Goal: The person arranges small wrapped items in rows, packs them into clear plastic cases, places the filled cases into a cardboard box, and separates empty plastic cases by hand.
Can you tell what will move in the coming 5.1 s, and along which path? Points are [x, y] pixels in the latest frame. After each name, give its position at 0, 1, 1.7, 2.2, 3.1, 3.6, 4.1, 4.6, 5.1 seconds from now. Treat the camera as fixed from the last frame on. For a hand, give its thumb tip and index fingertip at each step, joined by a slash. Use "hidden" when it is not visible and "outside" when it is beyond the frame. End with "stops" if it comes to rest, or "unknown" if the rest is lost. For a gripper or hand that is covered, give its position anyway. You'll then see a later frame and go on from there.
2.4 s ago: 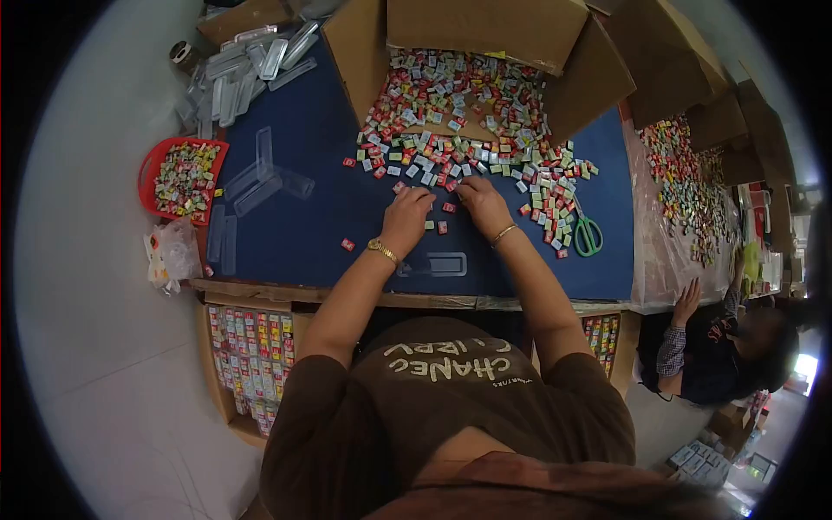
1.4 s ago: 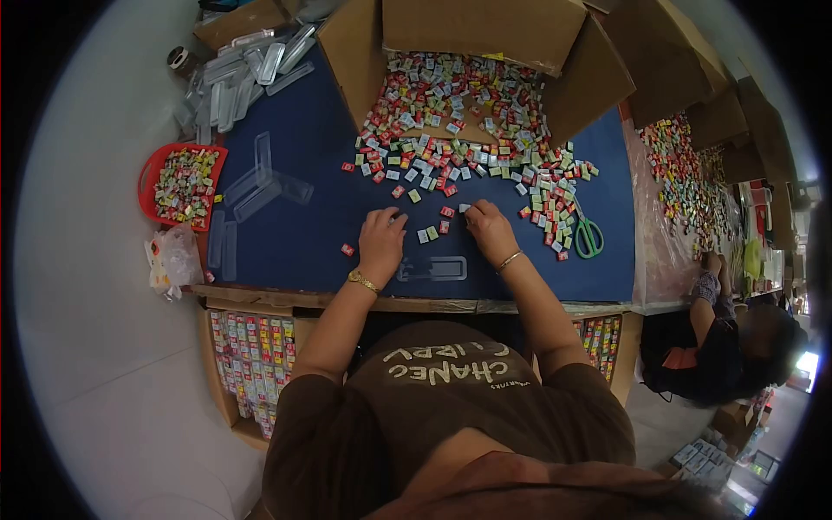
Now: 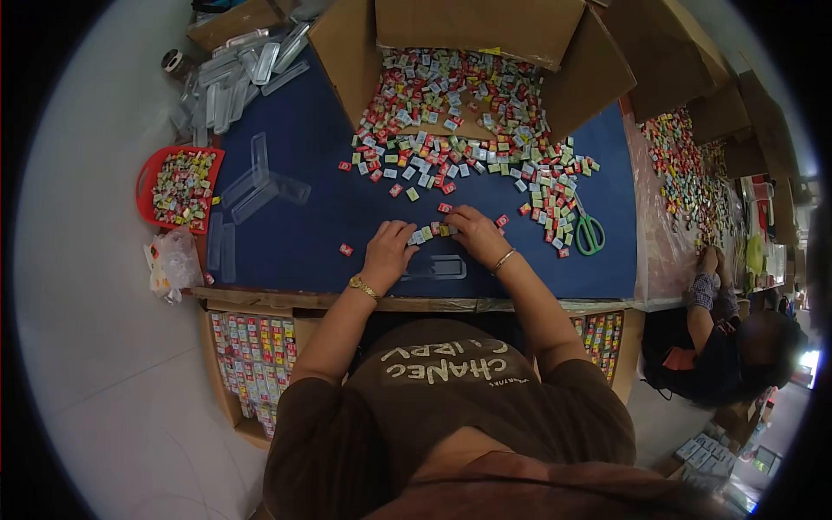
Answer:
clear plastic case: [287, 188] [287, 188] [287, 188] [287, 188] [276, 186] [369, 223] [421, 236] stops
row of small wrapped items: [433, 231] [439, 237] [437, 269] [428, 269] stops
small red wrapped item: [346, 250] [346, 250] [346, 250] [348, 245] [370, 228] hidden hidden hidden hidden
left hand: [412, 251]/[414, 228] [426, 247]/[433, 229] [421, 278]/[427, 267] [362, 257]/[360, 244] [297, 198]/[295, 183] [408, 213]/[407, 201] [414, 201]/[412, 189] [397, 196]/[405, 185] [413, 220]/[416, 200]
right hand: [455, 237]/[447, 222] [455, 241]/[446, 228] [451, 271]/[452, 267] [488, 246]/[490, 239] [430, 248]/[428, 244] [430, 196]/[430, 190] [433, 194]/[429, 185] [443, 188]/[437, 180] [448, 207]/[442, 192]

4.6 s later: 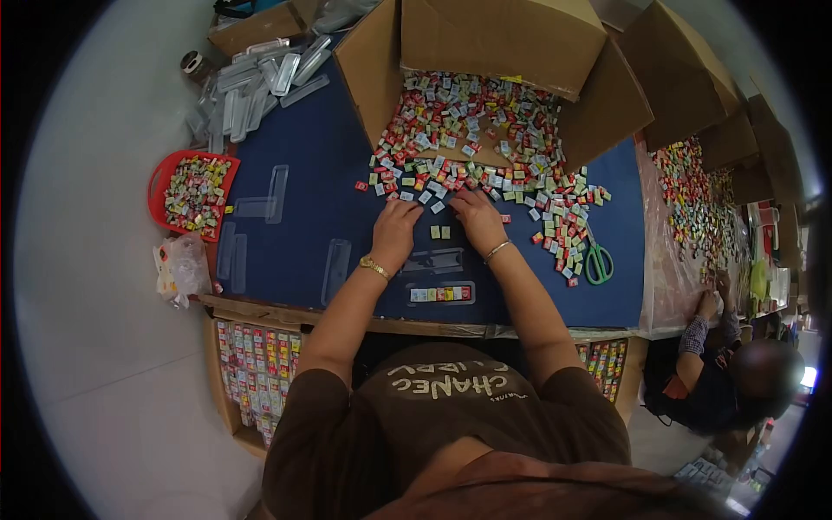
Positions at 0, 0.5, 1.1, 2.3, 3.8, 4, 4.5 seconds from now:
row of small wrapped items: [441, 233] [442, 232] [441, 232] [447, 232] [434, 247] [433, 265] [424, 269]
left hand: [413, 219]/[421, 209] [427, 244]/[431, 225] [418, 243]/[421, 228] [432, 249]/[431, 224] [419, 258]/[425, 242] [416, 278]/[419, 265] [410, 279]/[410, 270]
right hand: [459, 214]/[453, 205] [463, 233]/[458, 218] [460, 224]/[461, 210] [474, 222]/[476, 205] [452, 251]/[445, 237] [454, 266]/[449, 257] [444, 273]/[441, 263]

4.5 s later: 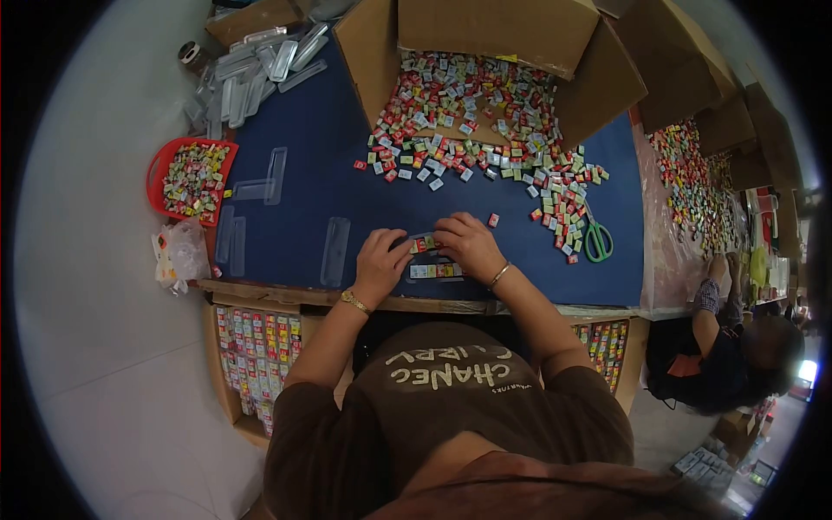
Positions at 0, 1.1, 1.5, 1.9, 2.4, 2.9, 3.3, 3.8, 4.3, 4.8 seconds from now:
clear plastic case: [424, 244] [435, 273] stops
clear plastic case: [334, 251] [334, 251] [373, 207] [442, 232] [442, 242] stops
row of small wrapped items: [424, 244] [435, 273] stops
left hand: [409, 255]/[409, 245] [408, 270]/[412, 261] [370, 225]/[367, 202] [438, 235]/[442, 223] [441, 217]/[445, 201] [423, 192]/[424, 183] [430, 203]/[431, 186] [436, 216]/[434, 196] [444, 209]/[448, 191] [410, 206]/[411, 196]
right hand: [444, 248]/[440, 238] [462, 283]/[452, 267] [475, 214]/[472, 199] [469, 197]/[468, 188] [462, 188]/[468, 183] [454, 196]/[452, 193] [472, 200]/[471, 194] [451, 210]/[446, 193] [465, 203]/[465, 191] [477, 194]/[478, 182]

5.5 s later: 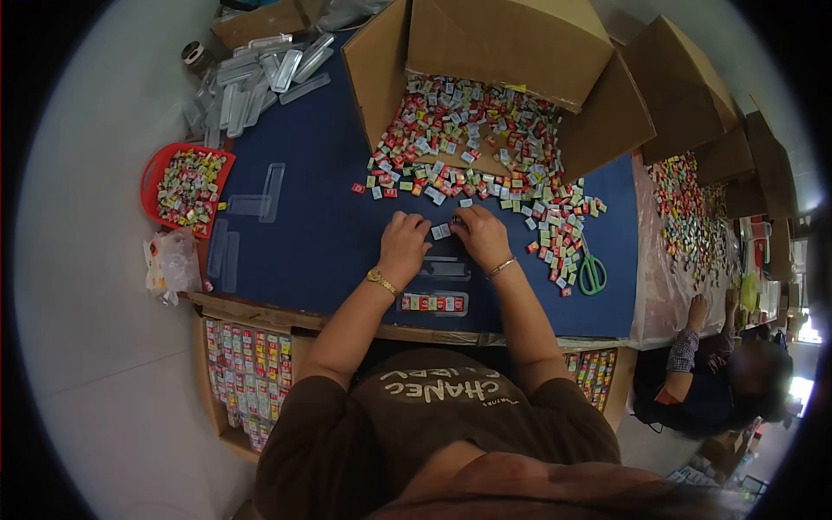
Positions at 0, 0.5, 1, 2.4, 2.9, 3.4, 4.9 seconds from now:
row of small wrapped items: [442, 230] [437, 231] [436, 234] [421, 237] [422, 237] [432, 236] [440, 272]
left hand: [426, 243]/[429, 222] [432, 245]/[434, 227] [416, 247]/[418, 230] [412, 249]/[413, 232] [402, 255]/[403, 230] [423, 253]/[423, 230] [422, 281]/[425, 272]
right hand: [454, 226]/[457, 214] [445, 234]/[445, 222] [459, 232]/[459, 220] [427, 225]/[425, 212] [442, 241]/[438, 220] [451, 244]/[446, 221] [459, 276]/[460, 269]

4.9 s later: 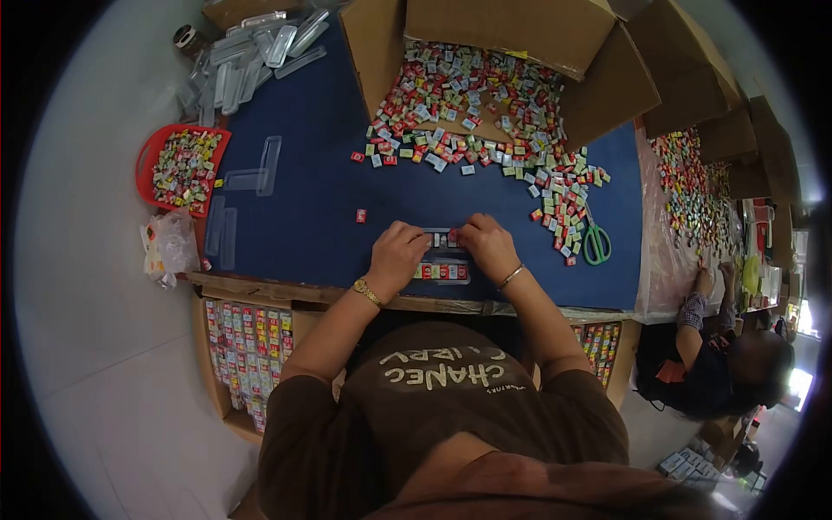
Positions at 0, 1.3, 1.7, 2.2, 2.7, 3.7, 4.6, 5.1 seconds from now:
clear plastic case: [441, 242] [440, 238] [435, 237] [431, 271] stops
clear plastic case: [244, 179] [244, 179] [244, 179] [244, 179] [242, 180] [397, 225] [431, 230] [431, 230]
clear plastic case: [269, 166] [269, 166] [269, 166] [269, 166] [268, 161] [333, 204] stops
row of small wrapped items: [442, 239] [441, 238] [436, 236] [431, 272] stops
left hand: [424, 248]/[427, 239] [427, 247]/[425, 243] [408, 247]/[412, 223] [408, 288]/[414, 262] [275, 179]/[266, 169] [380, 237]/[381, 235] [429, 180]/[425, 166] [421, 208]/[425, 193]
right hand: [462, 243]/[463, 236] [459, 242]/[463, 238] [463, 245]/[464, 230] [462, 287]/[460, 274] [481, 240]/[484, 232] [439, 162]/[433, 149] [441, 186]/[438, 170] [443, 201]/[440, 183]

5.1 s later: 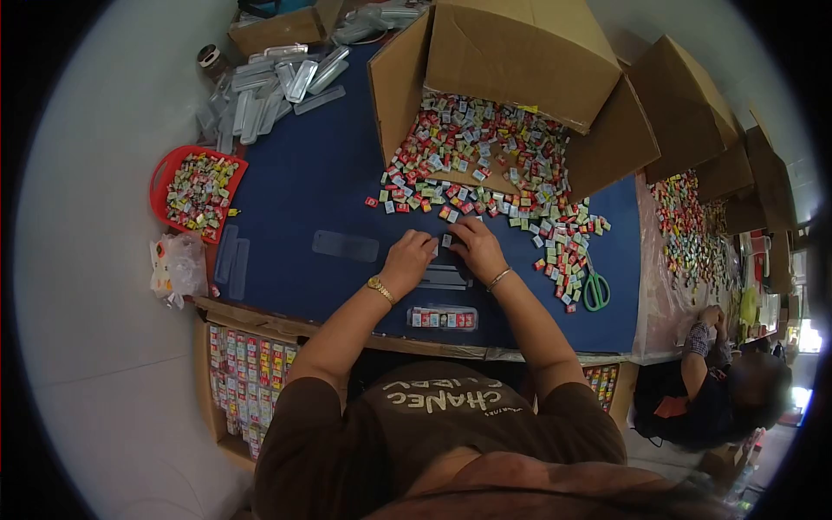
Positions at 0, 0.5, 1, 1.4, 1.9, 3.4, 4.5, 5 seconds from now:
clear plastic case: [439, 277] [439, 277] [439, 277] [439, 277] [439, 277] [439, 277] [435, 276] [438, 318]
row of small wrapped items: [443, 242] [445, 243] [444, 242] [441, 242] [434, 243] [438, 258] [435, 275] [438, 319]
left hand: [431, 256]/[435, 241] [436, 249]/[441, 236] [409, 237]/[415, 227] [406, 246]/[408, 230] [428, 257]/[430, 242] [425, 268]/[429, 253] [414, 285]/[418, 263] [410, 327]/[412, 305]
right hand: [452, 250]/[450, 232] [454, 248]/[459, 239] [466, 241]/[473, 233] [443, 216]/[443, 207] [445, 244]/[441, 235] [455, 260]/[449, 245] [457, 286]/[453, 269] [466, 326]/[468, 310]

